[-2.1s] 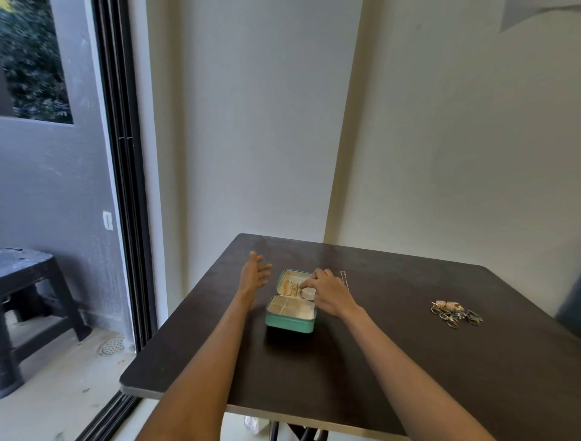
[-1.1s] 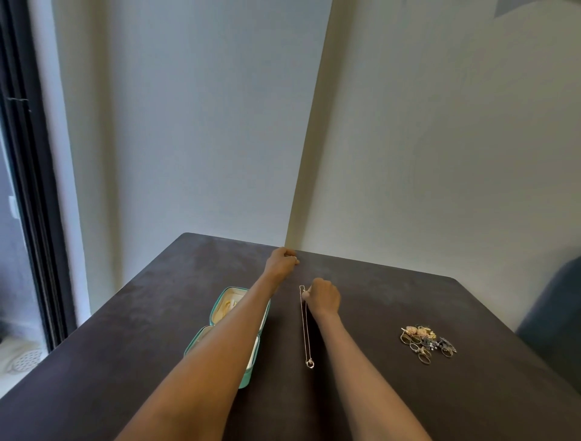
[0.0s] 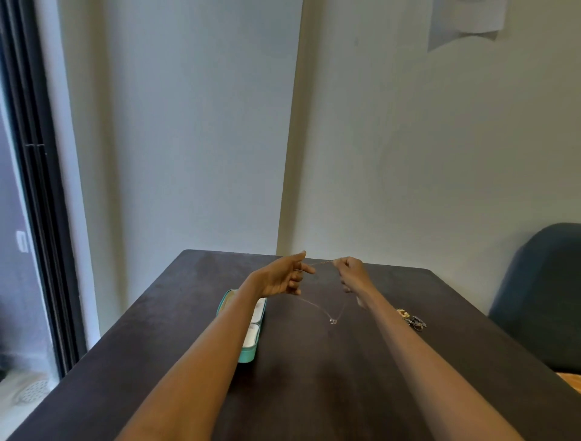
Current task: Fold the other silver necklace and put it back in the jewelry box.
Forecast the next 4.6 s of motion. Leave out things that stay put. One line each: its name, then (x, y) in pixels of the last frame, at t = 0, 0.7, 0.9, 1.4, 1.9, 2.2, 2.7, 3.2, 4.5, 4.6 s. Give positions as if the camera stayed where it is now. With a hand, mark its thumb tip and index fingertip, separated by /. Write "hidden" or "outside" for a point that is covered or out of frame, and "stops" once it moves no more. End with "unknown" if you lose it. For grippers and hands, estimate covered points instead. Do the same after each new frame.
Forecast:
thin chain necklace with ring pendant: (325, 307) (310, 327) (301, 326) (277, 293) (287, 313) (307, 330) (309, 317) (289, 296) (277, 290) (275, 287)
left hand: (305, 253)/(314, 274) (291, 263)/(300, 267) (294, 269)/(306, 281) (280, 259)/(286, 262) (292, 287)/(299, 296) (303, 299)/(309, 309) (295, 279)/(319, 297) (266, 277)/(294, 280) (291, 274)/(294, 270) (289, 271)/(290, 270)
right hand: (336, 260)/(344, 268) (291, 272)/(294, 282) (304, 258)/(307, 270) (291, 288)/(289, 300) (292, 290)/(295, 292) (306, 290)/(310, 293) (312, 289)/(307, 299) (301, 295)/(299, 294) (292, 268)/(292, 275) (291, 268)/(293, 274)

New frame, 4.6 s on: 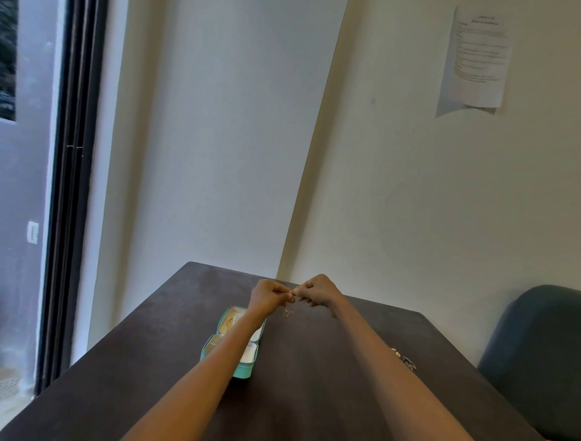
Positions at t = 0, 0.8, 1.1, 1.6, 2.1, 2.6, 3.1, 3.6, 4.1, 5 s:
thin chain necklace with ring pendant: (289, 305) (263, 311) (255, 321) (257, 326) (259, 324) (254, 324) (258, 323) (259, 324) (258, 324) (257, 329)
left hand: (291, 295)/(292, 294) (240, 299)/(239, 290) (230, 314)/(222, 313) (230, 312)/(226, 310) (230, 311)/(227, 305) (230, 312)/(229, 304) stops
right hand: (294, 292)/(295, 298) (269, 296)/(265, 301) (258, 306)/(254, 312) (259, 313)/(257, 322) (261, 310)/(259, 318) (254, 306)/(253, 309) (256, 315)/(258, 311) (261, 320)/(263, 314) (261, 317)/(263, 310) (278, 351)/(261, 336)

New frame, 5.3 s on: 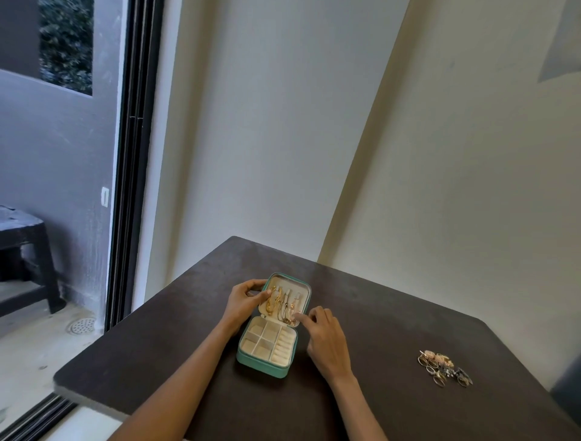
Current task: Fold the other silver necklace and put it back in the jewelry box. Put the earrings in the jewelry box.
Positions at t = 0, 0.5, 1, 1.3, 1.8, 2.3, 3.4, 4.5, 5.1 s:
rose gold earring: (429, 356) (429, 356) (429, 356) (429, 356) (429, 356) (429, 356) (432, 353) (351, 296) (273, 327)
rose gold earring: (441, 359) (441, 359) (441, 359) (441, 359) (441, 359) (441, 359) (445, 355) (362, 306) (279, 332)
left hand: (270, 293)/(270, 284) (270, 294)/(270, 285) (267, 291)/(269, 285) (267, 291)/(269, 286) (262, 290)/(265, 288) (272, 269)/(278, 275) (429, 347)/(428, 342) (356, 287)/(354, 294) (270, 329)/(263, 326)
right hand: (311, 338)/(297, 317) (306, 345)/(293, 318) (288, 319)/(278, 304) (281, 316)/(274, 307) (304, 316)/(300, 316) (308, 295)/(301, 299) (440, 353)/(437, 351) (363, 297)/(362, 297) (280, 328)/(278, 330)

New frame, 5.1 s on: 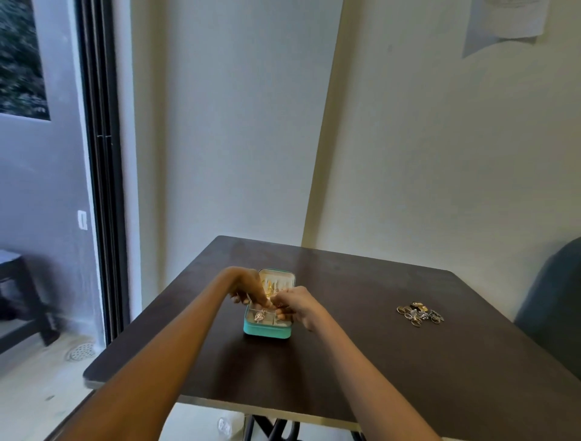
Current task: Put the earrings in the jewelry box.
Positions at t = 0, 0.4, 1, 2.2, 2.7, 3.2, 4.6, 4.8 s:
rose gold earring: (269, 303) (262, 315) (266, 327) stops
rose gold earring: (275, 306) (272, 316) (273, 314) (273, 316) (271, 322) stops
left hand: (267, 306)/(260, 304) (266, 310)/(259, 309) (270, 309)/(262, 308) (270, 308)/(265, 306) (262, 314)/(263, 311) (283, 296)/(286, 297) (396, 298)/(397, 295) (395, 296)/(397, 291)
right hand: (275, 303)/(274, 304) (274, 310)/(273, 311) (276, 298)/(274, 310) (282, 296)/(277, 309) (272, 315)/(274, 317) (287, 295)/(290, 302) (424, 297)/(422, 300) (417, 300)/(416, 306)

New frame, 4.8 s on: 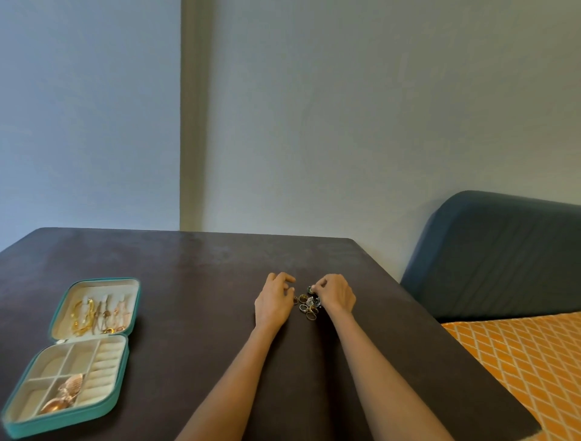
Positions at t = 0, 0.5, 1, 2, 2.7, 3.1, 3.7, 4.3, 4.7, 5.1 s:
dark green and gold earring: (312, 290) (312, 290) (289, 278) (293, 286) (290, 291) (290, 287) (290, 287) (266, 263) (226, 259) (167, 265)
dark green and gold earring: hidden hidden hidden hidden (311, 287) (305, 278) (317, 278) (296, 264) (245, 255) (185, 261)
left hand: (289, 285)/(293, 278) (291, 284)/(296, 277) (296, 281)/(298, 275) (296, 279)/(298, 290) (293, 281)/(293, 284) (293, 279)/(293, 282) (291, 278)/(291, 281) (265, 260)/(268, 253) (224, 251)/(231, 245) (174, 254)/(183, 247)
right hand: (315, 284)/(314, 291) (311, 289)/(315, 288) (297, 276)/(293, 276) (294, 278)/(288, 277) (306, 279)/(310, 281) (307, 266)/(303, 271) (316, 268)/(307, 267) (297, 255)/(291, 248) (248, 252)/(243, 241) (194, 260)/(190, 249)

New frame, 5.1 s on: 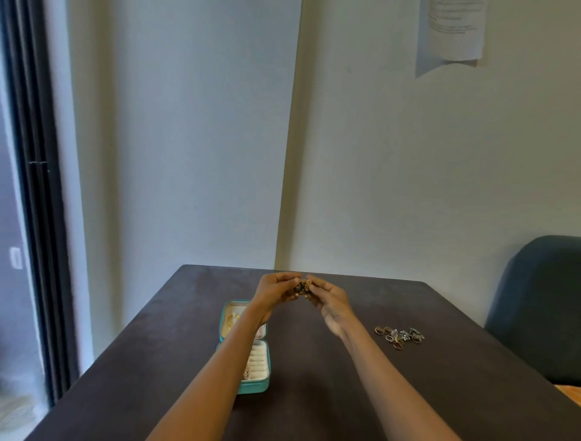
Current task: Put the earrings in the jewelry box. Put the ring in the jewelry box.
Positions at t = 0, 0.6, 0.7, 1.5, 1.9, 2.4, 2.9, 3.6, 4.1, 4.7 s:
dark green and gold earring: (299, 288) (285, 296) (278, 296) (224, 353) stops
dark green and gold earring: (307, 287) (291, 297) (285, 297) (242, 331) (234, 347) (226, 349) stops
left hand: (297, 282)/(301, 278) (285, 288)/(289, 285) (279, 289)/(282, 285) (230, 340)/(226, 340) (215, 335)/(217, 334) (224, 344)/(221, 342) (286, 313)/(286, 315) (382, 331)/(381, 318) (383, 326)/(385, 324) (394, 332)/(394, 331)
right hand: (309, 288)/(306, 279) (292, 293)/(289, 285) (286, 292)/(283, 286) (244, 326)/(241, 320) (234, 338)/(230, 332) (238, 342)/(236, 335) (289, 310)/(287, 311) (403, 334)/(402, 332) (403, 335)/(398, 333) (416, 324)/(413, 322)

